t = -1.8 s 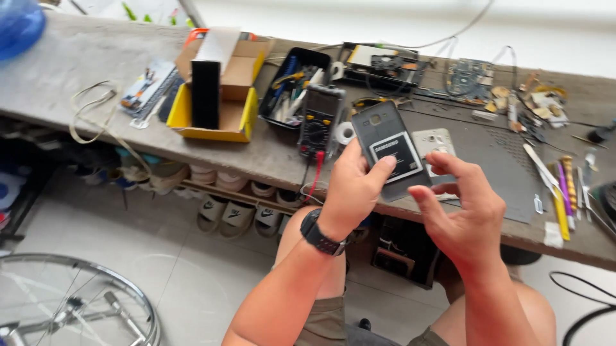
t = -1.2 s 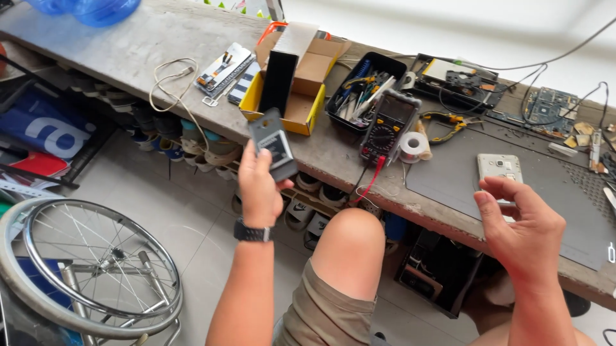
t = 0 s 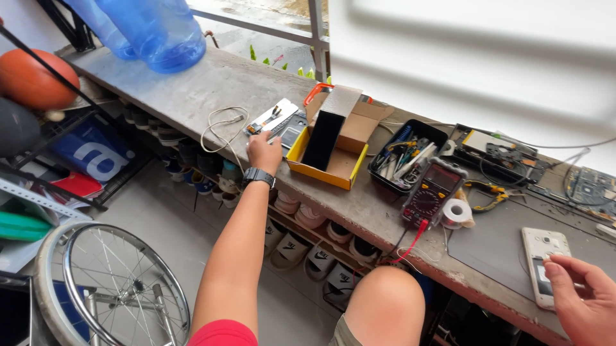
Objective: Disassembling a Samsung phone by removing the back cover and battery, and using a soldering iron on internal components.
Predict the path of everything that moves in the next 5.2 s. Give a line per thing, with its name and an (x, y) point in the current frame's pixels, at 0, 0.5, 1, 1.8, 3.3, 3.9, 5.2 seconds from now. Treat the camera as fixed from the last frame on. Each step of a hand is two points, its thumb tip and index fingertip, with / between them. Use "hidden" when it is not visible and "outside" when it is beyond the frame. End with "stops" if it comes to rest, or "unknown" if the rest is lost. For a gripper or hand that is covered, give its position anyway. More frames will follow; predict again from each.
white Samsung phone with open back: (549, 266) (549, 266) (561, 274) (551, 269) (558, 274) stops
left hand: (278, 137)/(270, 133) (477, 238)/(487, 229) (536, 245)/(537, 224) (527, 256)/(530, 238) (541, 255)/(549, 244) (538, 251)/(538, 241) (553, 258)/(554, 248)
right hand: (552, 263)/(553, 256) outside (586, 312)/(594, 283) (580, 303)/(578, 287) outside outside (601, 287)/outside

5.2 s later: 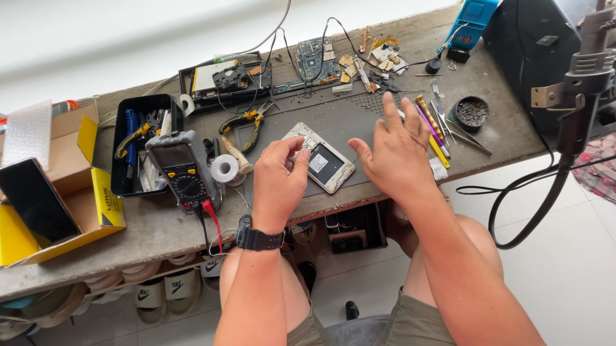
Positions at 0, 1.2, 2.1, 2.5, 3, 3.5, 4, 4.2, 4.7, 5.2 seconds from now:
white Samsung phone with open back: (319, 158) (317, 160) (321, 147) (319, 145) (323, 144) (331, 150) (330, 155) (330, 155) (327, 158) (326, 158)
left hand: (305, 150)/(304, 139) (280, 149)/(280, 137) (283, 147)/(282, 135) (280, 145)/(279, 133) (286, 147)/(281, 130) (324, 177)/(301, 128) (321, 183)/(311, 132) (320, 183)/(310, 131) stops
right hand: (349, 142)/(380, 126) (350, 189)/(339, 134) (370, 130)/(358, 123) (368, 118)/(356, 114) (368, 127)/(359, 118) (370, 133)/(362, 119) (367, 136)/(358, 121) (366, 137)/(357, 122) (363, 144)/(354, 130) (363, 147)/(351, 130)

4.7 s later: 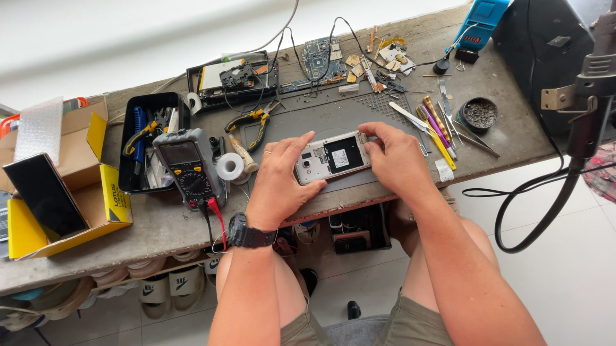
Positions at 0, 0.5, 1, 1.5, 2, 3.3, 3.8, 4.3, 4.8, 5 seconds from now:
white Samsung phone with open back: (332, 159) (331, 158) (330, 158) (330, 158) (326, 160) (298, 171) stops
large black-screen smartphone: (45, 197) (45, 197) (45, 197) (45, 197) (45, 197) (206, 157) (337, 129) (323, 137) stops
left hand: (321, 185)/(314, 131) (321, 184)/(315, 130) (323, 184)/(315, 134) (323, 183)/(313, 137) (320, 184)/(313, 142) (240, 130)/(203, 122) (301, 118)/(325, 106) (285, 121)/(313, 109) (286, 121)/(322, 114) (285, 122)/(315, 114)
right hand: (369, 145)/(360, 131) (369, 148)/(357, 130) (368, 149)/(356, 131) (366, 149)/(357, 132) (366, 150)/(358, 132) (346, 134)/(328, 125) (340, 150)/(340, 132) (329, 162)/(326, 140) (346, 134)/(329, 143) (349, 137)/(331, 141)

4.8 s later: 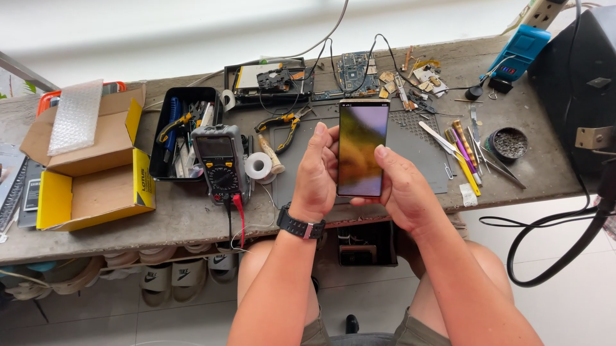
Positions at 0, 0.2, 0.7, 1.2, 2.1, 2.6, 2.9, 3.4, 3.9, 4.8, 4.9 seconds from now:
large black-screen smartphone: (362, 149) (358, 147) (354, 148) (339, 158) (357, 149) (356, 149) (355, 153) stops
left hand: (320, 127)/(355, 124) (318, 127)/(347, 123) (338, 135)/(347, 125) (336, 127)/(333, 131) (333, 134)/(342, 118) (330, 135)/(341, 120) (331, 136)/(340, 124) (322, 133)/(336, 129) (323, 132)/(338, 126) (332, 141)/(341, 127) (332, 141)/(341, 126)
right hand: (377, 146)/(358, 153) (380, 150)/(360, 151) (397, 143)/(357, 147) (377, 156)/(347, 156) (391, 147)/(361, 146) (389, 149)/(361, 146) (388, 152)/(362, 150) (379, 154)/(356, 155) (355, 196)/(349, 150) (357, 182)/(355, 150) (357, 182)/(356, 150)

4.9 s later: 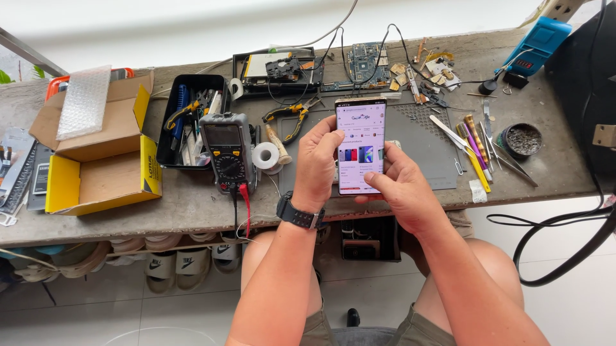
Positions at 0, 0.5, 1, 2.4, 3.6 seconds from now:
large black-screen smartphone: (361, 147) (359, 148) (367, 145) (373, 140) (373, 139)
left hand: (340, 132)/(350, 117) (348, 130)/(352, 119) (340, 130)/(354, 114) (352, 133)/(360, 108) (350, 134)/(365, 112)
right hand: (365, 175)/(364, 142) (363, 176)/(361, 143) (371, 165)/(369, 141) (381, 160)/(383, 128) (377, 163)/(380, 128)

